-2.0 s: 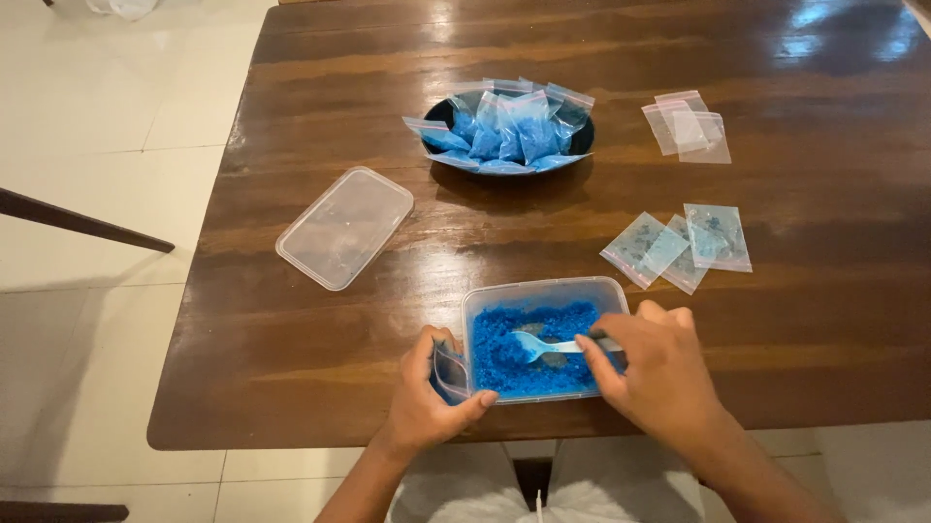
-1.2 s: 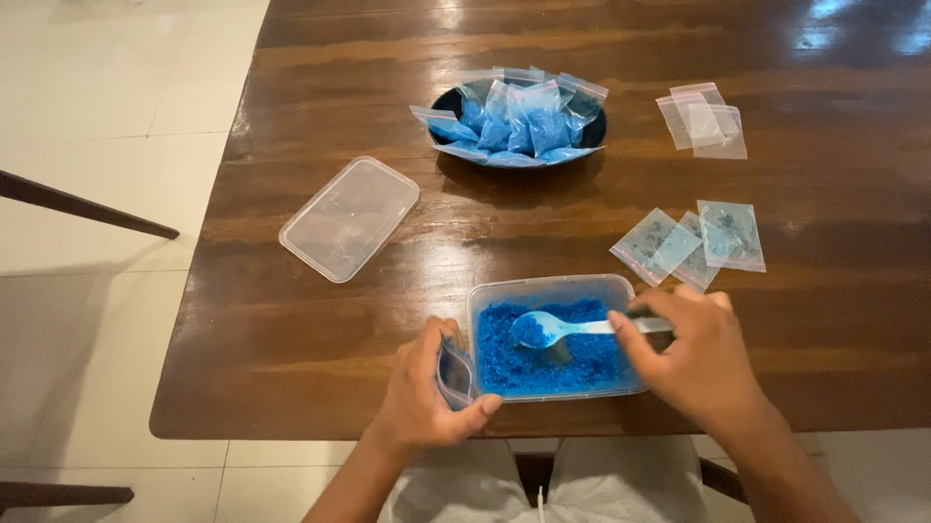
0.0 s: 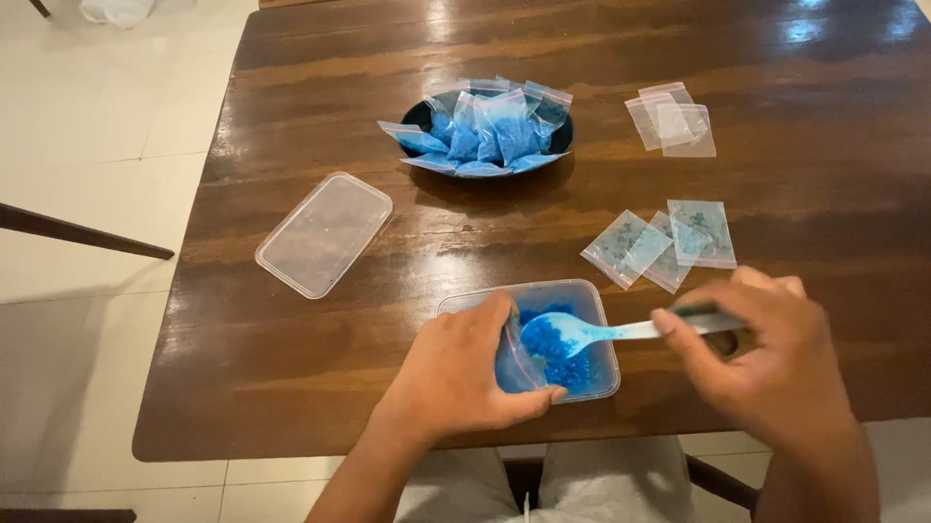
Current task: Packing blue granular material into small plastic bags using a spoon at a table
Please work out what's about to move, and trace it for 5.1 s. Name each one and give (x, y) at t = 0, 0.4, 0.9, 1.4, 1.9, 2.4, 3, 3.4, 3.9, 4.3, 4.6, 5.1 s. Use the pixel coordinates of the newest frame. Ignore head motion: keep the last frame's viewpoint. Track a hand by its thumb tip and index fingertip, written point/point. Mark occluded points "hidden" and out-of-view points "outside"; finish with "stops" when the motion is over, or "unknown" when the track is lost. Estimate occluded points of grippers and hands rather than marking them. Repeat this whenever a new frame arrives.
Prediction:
white plastic spoon: (611, 333) (545, 372) (581, 341) (598, 313) (595, 323) (607, 335) (544, 357) (535, 356) (561, 341) (603, 323) (615, 320) (546, 365)
small zip bag of blue granules: (514, 359) (515, 359) (509, 365) (507, 355) (499, 348) (491, 340) (376, 321) (404, 318) (449, 344) (483, 348) (497, 349) (507, 361)
left hand: (560, 396)/(511, 335) (551, 390)/(511, 342) (553, 403)/(514, 339) (561, 405)/(510, 319) (554, 397)/(491, 323) (545, 388)/(483, 316) (394, 322)/(395, 302) (445, 339)/(426, 322) (494, 382)/(460, 332) (525, 382)/(474, 338) (533, 382)/(488, 339) (540, 395)/(503, 353)
right hand: (659, 329)/(671, 336) (596, 371)/(607, 379) (631, 350)/(641, 332) (650, 320)/(664, 314) (649, 330)/(662, 320) (657, 341)/(672, 333) (567, 355)/(584, 358) (556, 352)/(569, 341) (589, 355)/(596, 320) (646, 341)/(657, 313) (663, 338)/(677, 309) (576, 375)/(588, 361)

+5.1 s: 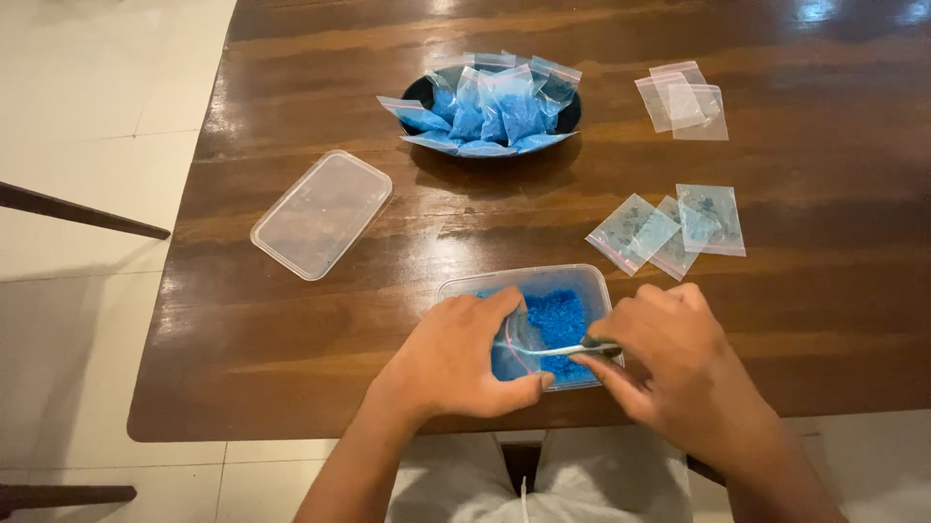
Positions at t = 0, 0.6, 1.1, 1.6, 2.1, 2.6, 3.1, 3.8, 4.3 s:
white plastic spoon: (550, 352) (547, 357) (555, 358) (560, 360) (580, 345) (603, 316) (553, 321) (522, 341) (525, 342)
small zip bag of blue granules: (511, 347) (515, 363) (517, 369) (517, 363) (511, 371) (492, 345) (375, 335) (418, 372) (427, 373)
left hand: (544, 382)/(507, 339) (560, 408)/(517, 357) (562, 418)/(549, 340) (560, 394)/(551, 336) (560, 433)/(541, 309) (534, 380)/(492, 324) (393, 332)/(385, 307) (457, 395)/(426, 357) (466, 395)/(431, 354)
right hand: (581, 363)/(594, 348) (575, 363)/(576, 345) (593, 363)/(597, 347) (598, 367)/(598, 352) (632, 342)/(636, 336) (659, 319)/(668, 314) (594, 327)/(592, 313) (555, 336)/(560, 340) (558, 333)/(561, 336)

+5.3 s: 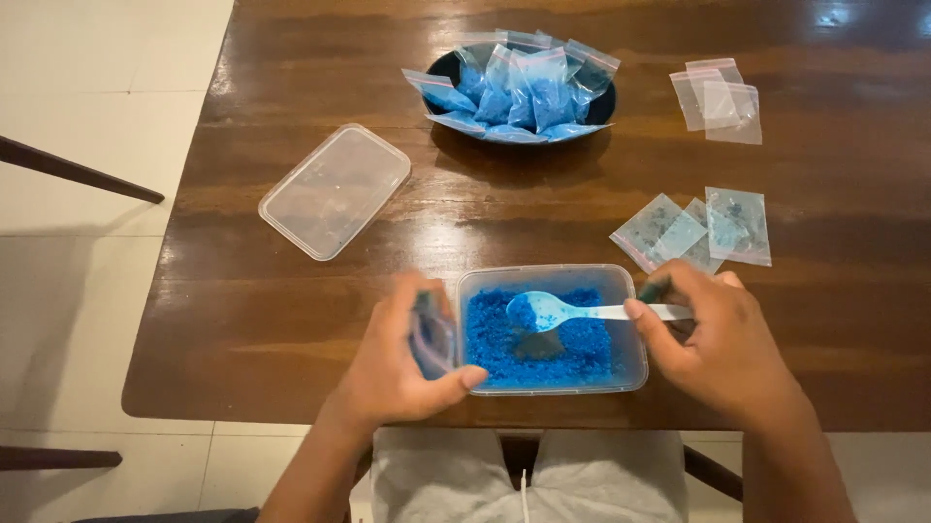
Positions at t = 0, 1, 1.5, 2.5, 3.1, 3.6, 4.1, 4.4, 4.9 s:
white plastic spoon: (588, 312) (581, 340) (573, 346) (585, 360) (610, 355) (630, 328) (614, 333) (640, 318) (612, 341)
small zip bag of blue granules: (432, 337) (529, 338) (529, 351) (533, 368) (529, 369) (518, 344) (514, 342) (499, 332) (434, 338)
left hand: (483, 373)/(448, 315) (576, 370)/(527, 309) (578, 393)/(543, 325) (586, 412)/(545, 339) (579, 415)/(557, 326) (554, 387)/(532, 284) (562, 395)/(539, 283) (553, 377)/(514, 319) (427, 350)/(426, 301)
right hand: (634, 312)/(645, 308) (624, 348)/(630, 353) (615, 359)/(625, 344) (657, 372)/(656, 367) (684, 364)/(687, 355) (692, 338)/(699, 332) (672, 342)/(677, 331) (700, 326)/(719, 327) (660, 344)/(669, 340)

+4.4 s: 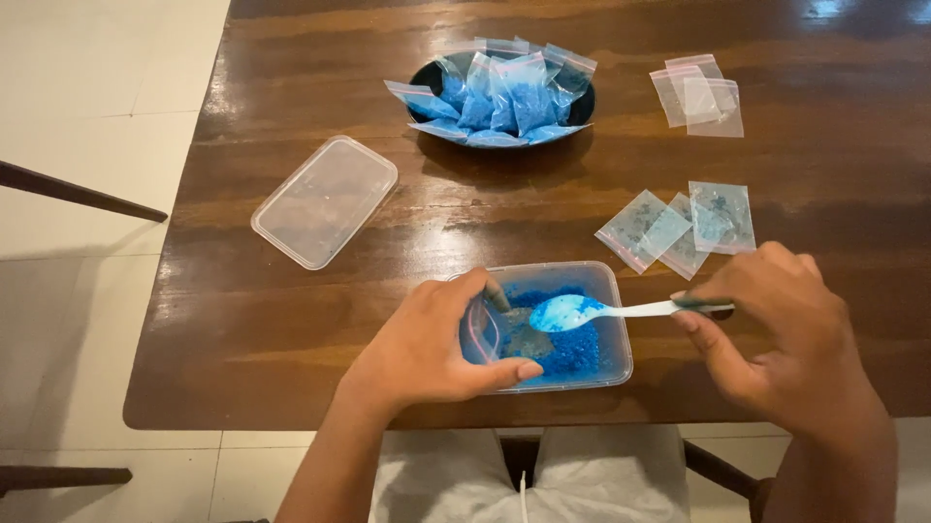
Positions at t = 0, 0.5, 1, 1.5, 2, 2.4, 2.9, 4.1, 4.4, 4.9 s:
white plastic spoon: (620, 311) (598, 335) (583, 331) (563, 319) (540, 349) (543, 350) (540, 341) (453, 378) (421, 379) (433, 373)
small zip bag of blue granules: (482, 330) (402, 334) (411, 334) (396, 337) (410, 380) (422, 364) (418, 367) (430, 375) (417, 379) (413, 381)
left hand: (534, 372)/(497, 317) (391, 346)/(398, 300) (386, 338)/(420, 294) (437, 344)/(400, 310) (456, 415)/(417, 360) (459, 397)/(430, 341) (442, 393)/(431, 342) (480, 401)/(433, 353) (450, 399)/(427, 354) (451, 398)/(425, 362)
right hand: (678, 316)/(697, 317) (644, 336)/(654, 333) (621, 332)/(622, 321) (616, 323)/(602, 315) (584, 346)/(582, 349) (572, 361)/(583, 336) (571, 351)/(583, 328) (493, 371)/(500, 386) (464, 383)/(474, 403) (482, 365)/(475, 369)

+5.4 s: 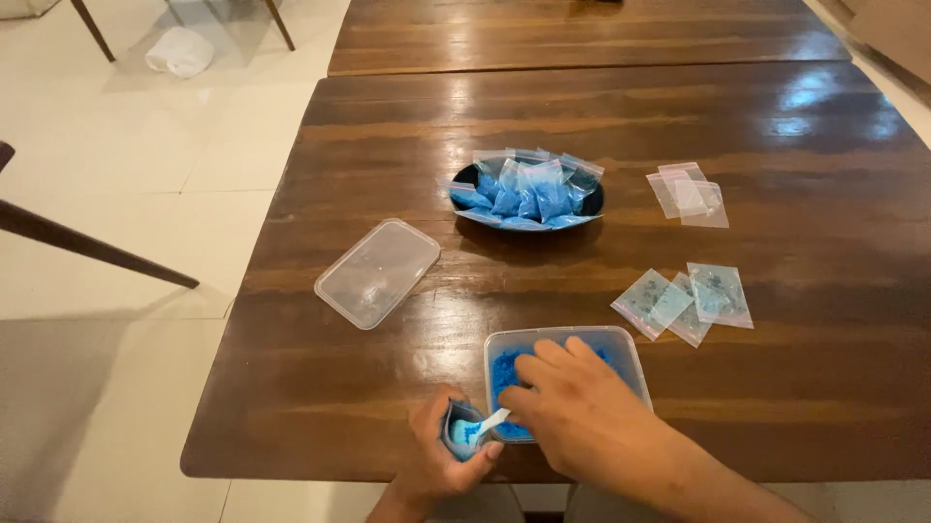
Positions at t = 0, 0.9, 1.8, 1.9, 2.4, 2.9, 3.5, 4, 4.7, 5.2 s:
white plastic spoon: (489, 423) (570, 370) (559, 374) (560, 376) (566, 370) (560, 375) (572, 373) (526, 386) (469, 399) (445, 393)
small zip bag of blue granules: (464, 431) (462, 427) (470, 433) (470, 432) (471, 433) (469, 434) (469, 430) (467, 431) (464, 432) (435, 445)
left hand: (500, 443)/(469, 416) (495, 446)/(465, 420) (507, 458)/(473, 428) (508, 459)/(475, 426) (511, 463)/(471, 426) (509, 463)/(471, 425) (509, 460)/(470, 425) (509, 458)/(472, 424) (501, 456)/(474, 422) (435, 444)/(461, 436)
right hand: (529, 409)/(519, 415) (614, 377)/(605, 367) (590, 384)/(586, 383) (587, 386)/(585, 379) (601, 376)/(602, 370) (593, 381)/(598, 379) (617, 378)/(620, 381) (568, 399)/(572, 393) (509, 417)/(526, 426) (504, 392)/(505, 396)

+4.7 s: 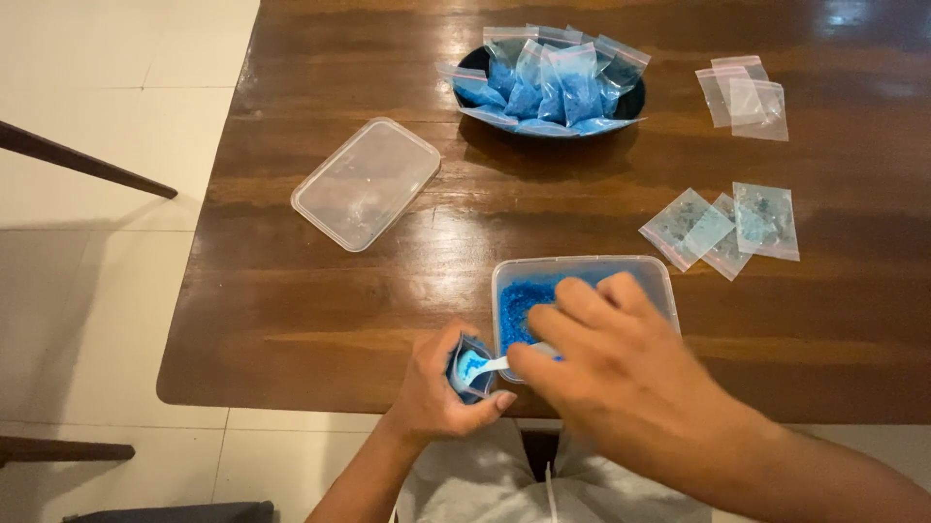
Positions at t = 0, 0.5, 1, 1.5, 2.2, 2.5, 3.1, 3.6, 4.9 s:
white plastic spoon: (495, 365) (462, 356) (413, 353) (400, 372) (618, 309) (666, 315) (708, 363) stops
small zip bag of blue granules: (470, 369) (435, 388) (386, 411) (386, 428) (433, 431) (566, 357) (684, 296) (699, 275) (702, 68)
left hand: (512, 397)/(481, 357) (438, 389)/(467, 374) (388, 364)/(437, 406) (398, 372)/(438, 416) (427, 410)/(465, 395) (553, 374)/(539, 306) (624, 270)/(614, 279) (634, 210)/(644, 234) (334, 326)/(403, 291)
right hand: (527, 361)/(548, 372) (523, 331)/(523, 337) (461, 323)/(492, 319) (456, 332)/(487, 330) (644, 282)/(648, 283) (644, 287)/(639, 258) (672, 287)/(654, 280) (697, 239)/(680, 258) outside/(343, 320)

